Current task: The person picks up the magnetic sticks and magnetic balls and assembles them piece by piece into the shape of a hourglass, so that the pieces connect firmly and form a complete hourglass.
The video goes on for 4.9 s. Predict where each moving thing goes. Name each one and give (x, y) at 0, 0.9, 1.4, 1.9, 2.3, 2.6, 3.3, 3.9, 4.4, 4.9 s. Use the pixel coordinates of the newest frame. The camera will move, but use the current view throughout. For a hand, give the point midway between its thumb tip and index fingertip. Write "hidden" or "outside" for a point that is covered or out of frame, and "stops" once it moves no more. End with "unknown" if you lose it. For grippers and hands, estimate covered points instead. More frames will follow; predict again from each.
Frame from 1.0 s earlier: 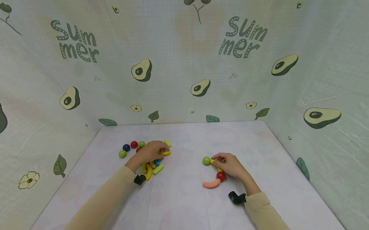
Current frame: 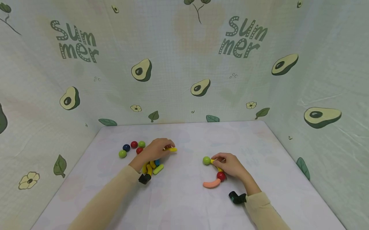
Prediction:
yellow curved magnetic stick: (172, 149) (192, 157) (199, 157) (199, 157) (200, 156) (202, 157) (206, 159) (210, 161) stops
left hand: (173, 151) (193, 158) (200, 159) (201, 160) (202, 160) (204, 161) (204, 162) (208, 163) (198, 158) (173, 147)

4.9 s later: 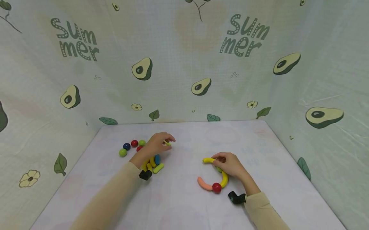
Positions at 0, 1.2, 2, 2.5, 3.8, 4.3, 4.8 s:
red magnetic ball: (140, 149) (141, 149) (167, 148) (189, 153) (200, 161) stops
left hand: (173, 146) (143, 152) (169, 151) (192, 156) (201, 164) (198, 175) (200, 181)

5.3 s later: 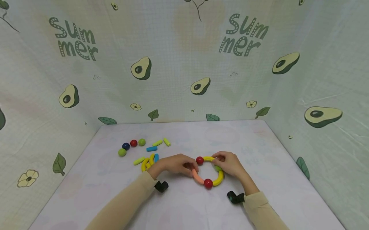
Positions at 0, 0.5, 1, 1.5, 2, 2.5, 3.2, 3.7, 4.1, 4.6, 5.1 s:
magnetic assembly of curved sticks and balls: (209, 174) (209, 174) (208, 173) (207, 172) (205, 169) stops
left hand: (196, 177) (198, 175) (199, 170) (198, 166) (198, 161) (199, 159) (198, 157) (180, 146) (162, 145) (153, 150) (153, 150)

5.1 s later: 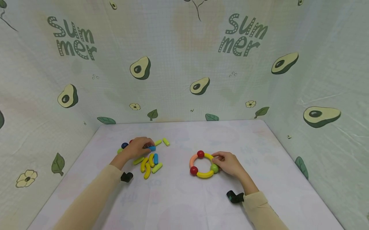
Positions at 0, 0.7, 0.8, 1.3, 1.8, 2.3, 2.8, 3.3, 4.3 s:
short blue magnetic stick: (152, 148) (172, 146) (175, 146) (192, 146) (200, 147) (202, 147) stops
left hand: (152, 150) (172, 148) (176, 148) (193, 148) (201, 149) (203, 149) (204, 148) (203, 149) (196, 146)
right hand: (214, 160) (214, 160) (214, 160) (213, 161) (213, 161) (213, 161) (213, 163) (212, 158) (205, 149)

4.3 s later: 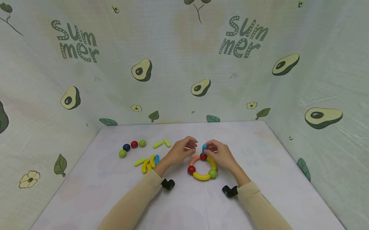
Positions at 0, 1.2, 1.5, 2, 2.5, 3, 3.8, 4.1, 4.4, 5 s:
short lime magnetic stick: (167, 143) (167, 144) (170, 146) (176, 144) (183, 146) (190, 158) (190, 160) (189, 158) (188, 156) (187, 154)
left hand: (197, 147) (169, 146) (171, 148) (177, 147) (185, 149) (191, 160) (192, 162) (191, 159) (189, 157) (188, 155)

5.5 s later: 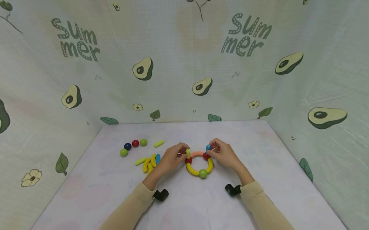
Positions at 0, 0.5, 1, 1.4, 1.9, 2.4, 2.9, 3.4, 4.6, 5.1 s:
left hand: (189, 155) (189, 154) (189, 154) (189, 153) (190, 152) (189, 153) (189, 152) (180, 147) (162, 143) (162, 144)

